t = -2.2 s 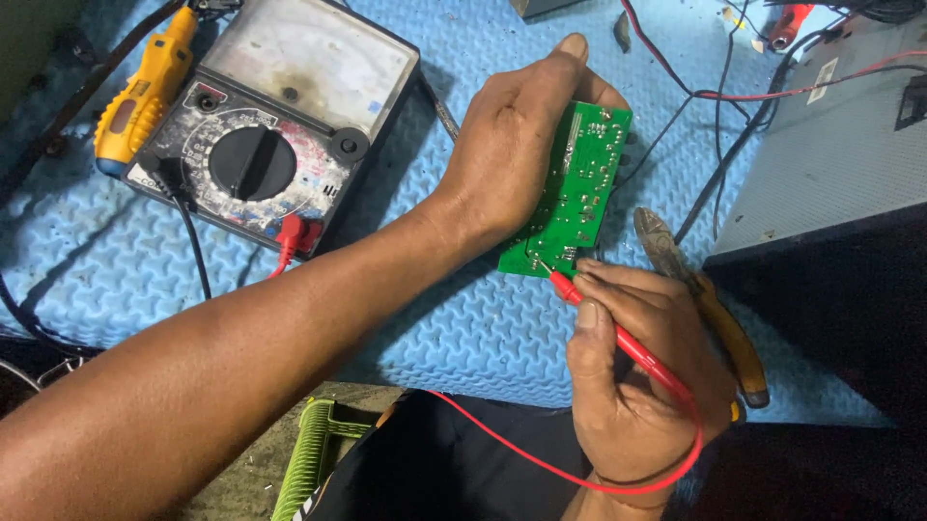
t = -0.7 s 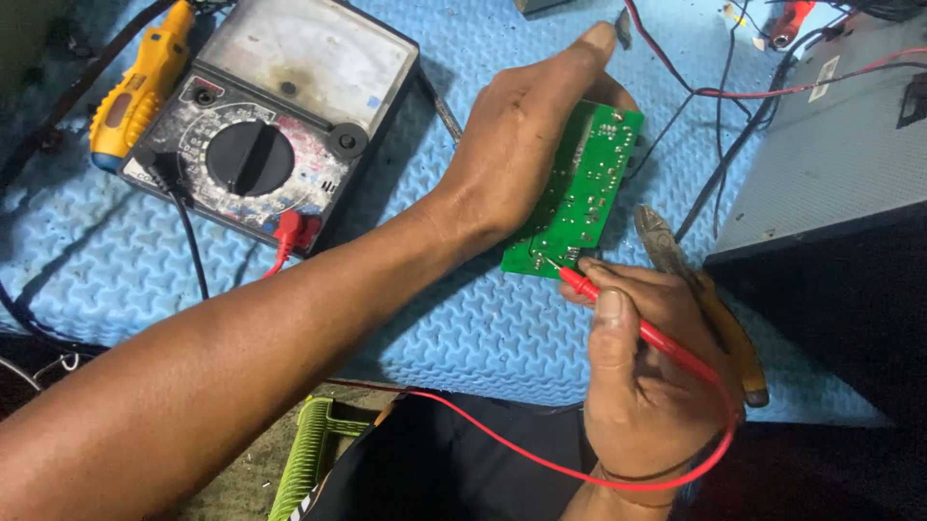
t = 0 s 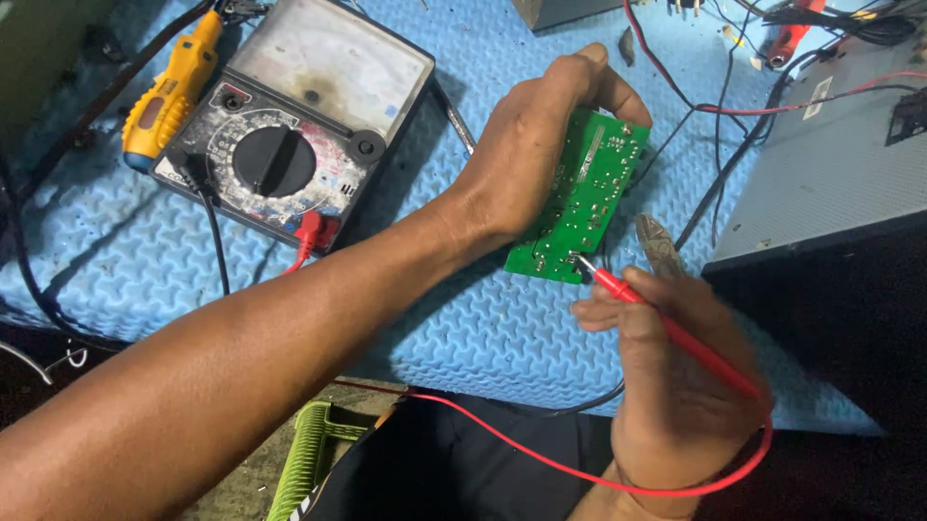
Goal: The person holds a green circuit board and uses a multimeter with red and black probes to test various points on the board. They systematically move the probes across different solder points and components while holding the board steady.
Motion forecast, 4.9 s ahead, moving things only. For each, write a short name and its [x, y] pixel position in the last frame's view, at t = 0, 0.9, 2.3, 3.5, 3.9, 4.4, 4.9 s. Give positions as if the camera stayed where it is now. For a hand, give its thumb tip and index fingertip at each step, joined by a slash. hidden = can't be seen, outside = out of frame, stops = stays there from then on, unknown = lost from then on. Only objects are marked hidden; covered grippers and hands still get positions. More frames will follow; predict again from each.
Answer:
red multimeter probe: [669, 327] [638, 304] [632, 304] [635, 316] stops
left hand: [593, 58]/[637, 142] [581, 49]/[641, 145] [585, 51]/[639, 146] [586, 51]/[635, 145] [581, 45]/[637, 145] [578, 34]/[638, 144] [583, 37]/[636, 146]
right hand: [634, 304]/[631, 287] [596, 270]/[577, 281] [601, 271]/[575, 280] [602, 282]/[582, 283] [604, 285]/[583, 280] [603, 282]/[582, 280] [600, 278]/[583, 272]

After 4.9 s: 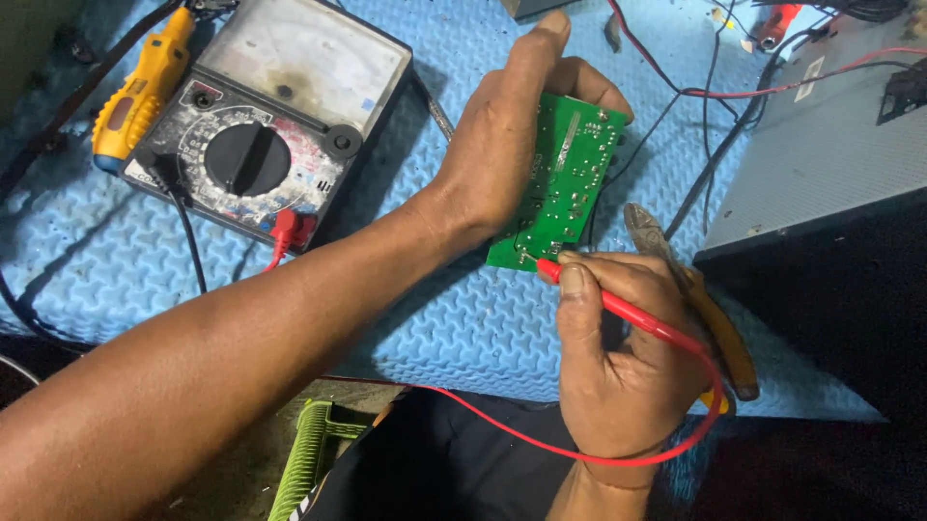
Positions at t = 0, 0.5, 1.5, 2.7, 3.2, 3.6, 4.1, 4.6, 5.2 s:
red multimeter probe: [616, 305] [614, 302] [581, 337] [560, 340] [561, 343] [566, 340] [594, 331] stops
left hand: [556, 20]/[618, 133] [578, 77]/[620, 124] [554, 14]/[615, 120] [555, 15]/[610, 122] [558, 18]/[609, 120] [559, 20]/[611, 122] [560, 23]/[609, 126] [564, 29]/[612, 127] [567, 28]/[615, 128]
right hand: [584, 271]/[568, 265] [584, 270]/[565, 265] [557, 285]/[561, 286] [544, 284]/[541, 289] [545, 286]/[543, 294] [547, 287]/[548, 292] [568, 286]/[566, 281] stops

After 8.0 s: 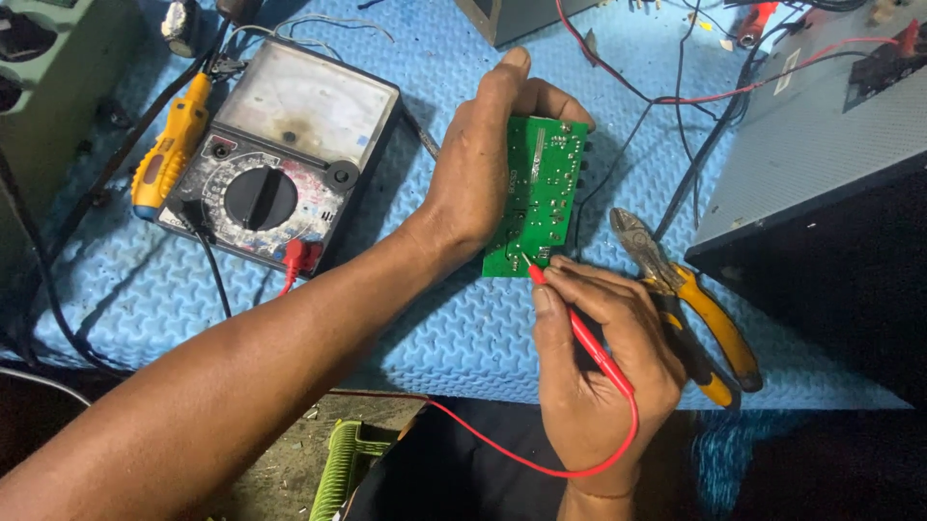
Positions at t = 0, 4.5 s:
green circuit board: [537, 197] [563, 189]
left hand: [519, 56]/[583, 140] [539, 47]/[630, 119]

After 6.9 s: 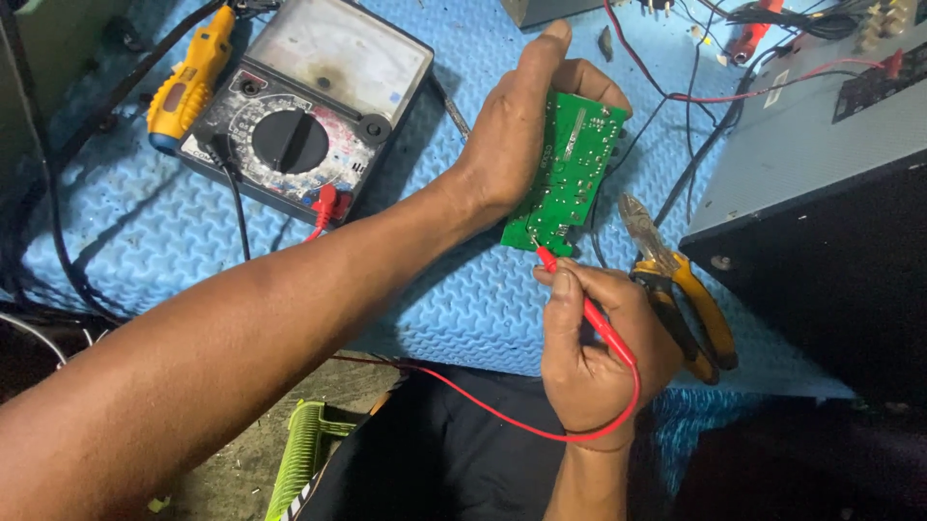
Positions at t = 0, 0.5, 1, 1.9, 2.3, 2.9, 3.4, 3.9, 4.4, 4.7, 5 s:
red multimeter probe: [584, 302] [587, 300] [596, 293] [596, 292] [603, 285] [620, 277] [623, 275] [623, 278] [631, 281] [638, 277] [640, 275]
right hand: [570, 273]/[567, 267] [574, 275]/[565, 268] [582, 268]/[575, 262] [584, 266]/[583, 255] [589, 263]/[589, 247] [614, 256]/[602, 241] [616, 255]/[608, 238] [617, 255]/[608, 241] [623, 257]/[612, 244] [634, 255]/[620, 242] [636, 256]/[619, 244]

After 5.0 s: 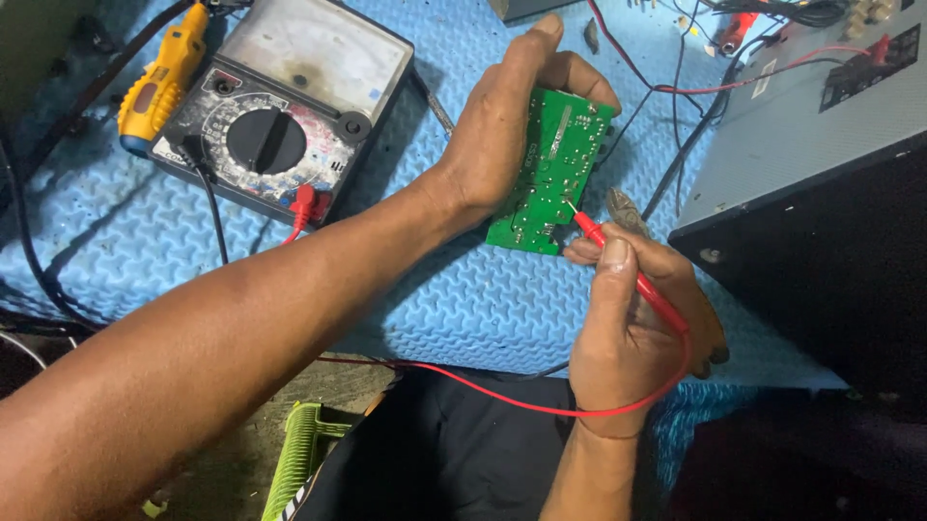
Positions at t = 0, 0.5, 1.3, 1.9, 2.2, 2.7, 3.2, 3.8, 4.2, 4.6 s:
left hand: [549, 21]/[609, 119] [550, 25]/[612, 121] [556, 24]/[614, 129] [556, 31]/[618, 130] [559, 30]/[618, 132] [561, 35]/[619, 136] stops
right hand: [621, 250]/[606, 238] [625, 248]/[609, 235] [630, 241]/[605, 247] [640, 247]/[618, 240] [635, 245]/[611, 247] [634, 248]/[603, 254] [636, 249]/[616, 244] stops

